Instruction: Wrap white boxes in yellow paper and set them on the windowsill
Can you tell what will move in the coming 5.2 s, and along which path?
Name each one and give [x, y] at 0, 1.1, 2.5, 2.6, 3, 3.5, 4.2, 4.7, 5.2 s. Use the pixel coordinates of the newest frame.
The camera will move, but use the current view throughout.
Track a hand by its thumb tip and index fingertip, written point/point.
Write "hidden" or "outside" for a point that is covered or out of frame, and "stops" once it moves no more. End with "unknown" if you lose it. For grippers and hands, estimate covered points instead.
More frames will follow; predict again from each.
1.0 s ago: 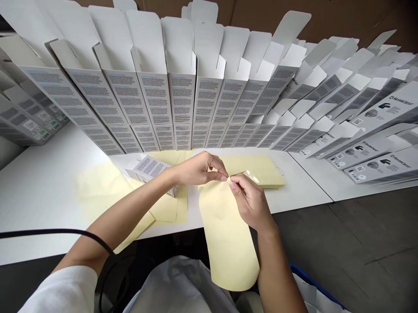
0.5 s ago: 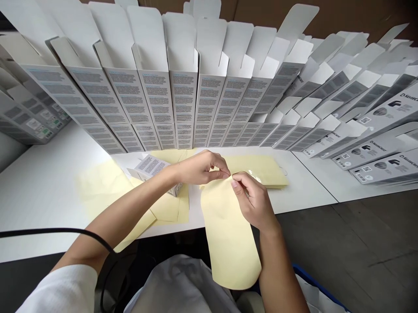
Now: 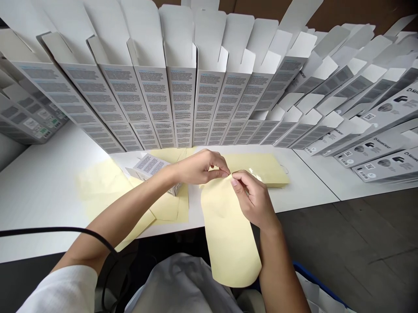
yellow backing sheet: [231, 231] [228, 179] [227, 175] stops
left hand: [227, 176]/[231, 179] [210, 150]/[209, 154] [178, 187]/[176, 170] [178, 186]/[176, 170] stops
right hand: [233, 182]/[231, 185] [261, 167]/[263, 169] [185, 176]/[186, 180] [182, 176]/[184, 181] [181, 175]/[184, 184] [178, 176]/[182, 185] [178, 177]/[182, 186] [174, 177]/[181, 186] [170, 179]/[179, 187]

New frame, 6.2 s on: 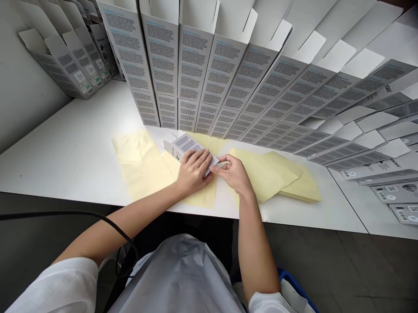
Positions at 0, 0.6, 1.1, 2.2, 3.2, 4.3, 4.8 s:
small white printed box: [191, 151] [194, 150] [198, 149] [196, 148] [215, 154] outside outside
left hand: [212, 170]/[214, 157] [212, 170]/[214, 157] [213, 170]/[214, 157] [213, 174]/[215, 156] [199, 144]/[169, 131] [407, 207]/[392, 178] [403, 204]/[391, 185]
right hand: [208, 168]/[216, 162] [211, 167]/[220, 164] [213, 169]/[218, 162] [215, 162]/[215, 162] [214, 163]/[213, 163] [391, 204]/[413, 204] [392, 198]/[407, 200]

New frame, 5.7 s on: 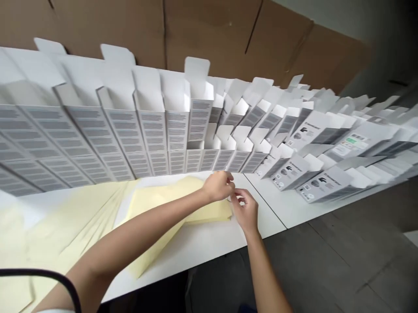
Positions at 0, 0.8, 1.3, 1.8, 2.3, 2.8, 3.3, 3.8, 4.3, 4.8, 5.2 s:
yellow backing sheet: [157, 213] [157, 213] [157, 213] [157, 213] [157, 213] [157, 213] [157, 213] [167, 213] [149, 251] [136, 261] [131, 263]
small white printed box: outside outside outside outside outside outside [56, 220] [65, 215] stops
left hand: [230, 184]/[234, 182] [54, 213]/[67, 209] outside unknown
right hand: [232, 194]/[231, 192] [99, 220]/[98, 216] outside outside outside outside [63, 246]/[80, 209] [169, 224]/[176, 235] [154, 268]/[157, 259] [150, 235]/[159, 223] [149, 228]/[156, 225]

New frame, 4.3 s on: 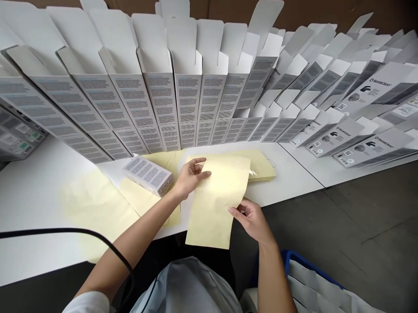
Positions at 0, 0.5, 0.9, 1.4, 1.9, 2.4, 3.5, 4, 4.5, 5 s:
yellow backing sheet: [217, 200] [219, 204] [218, 206] [214, 217] [234, 234] [240, 238] [221, 185] [215, 183] stops
left hand: [213, 171]/[206, 159] [211, 173]/[210, 170] [208, 172]/[208, 164] [211, 179]/[214, 173] [210, 184]/[213, 185] [210, 186]/[211, 187] [201, 163]/[202, 168] [185, 179]/[194, 177] [170, 189]/[163, 171] [166, 187]/[164, 171]
right hand: [230, 209]/[227, 204] [232, 184]/[231, 178] [233, 178]/[232, 178] [217, 177]/[222, 185] [214, 183]/[228, 190] [216, 186]/[233, 190] [232, 158]/[239, 156] [200, 165]/[201, 175] [181, 172]/[183, 175] [166, 178]/[170, 183]

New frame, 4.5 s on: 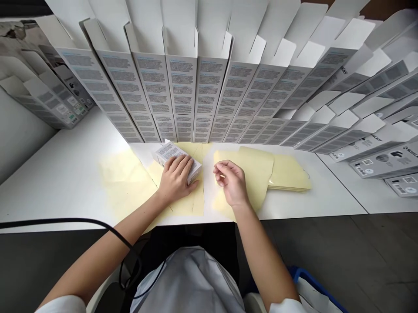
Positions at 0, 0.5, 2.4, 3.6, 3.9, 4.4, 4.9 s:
small white printed box: [176, 160] [176, 158] [175, 159] [176, 159] [176, 160] [178, 161] [200, 160]
left hand: [198, 180]/[196, 161] [194, 177]/[195, 160] [194, 177]/[195, 161] [194, 177]/[195, 162] [194, 177]/[194, 162] [176, 158]/[156, 140] [206, 170]/[187, 151]
right hand: [217, 165]/[217, 169] [199, 168]/[200, 174] [194, 165]/[197, 163] unknown

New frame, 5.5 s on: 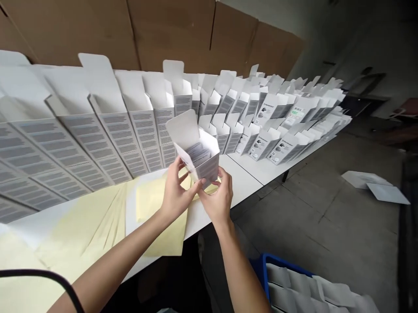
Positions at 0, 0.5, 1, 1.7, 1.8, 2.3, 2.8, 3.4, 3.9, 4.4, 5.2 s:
small white printed box: [199, 158] [250, 150] [258, 147] [253, 146] stops
small white printed box: outside outside outside outside outside outside outside outside outside outside [54, 238]
left hand: [204, 180]/[187, 154] [248, 163]/[239, 151] [255, 161]/[256, 158] [223, 170]/[226, 167] [208, 173]/[211, 170] [96, 210]/[102, 206] outside outside outside outside [19, 257]/outside
right hand: [200, 180]/[216, 166] [244, 164]/[256, 159] unknown

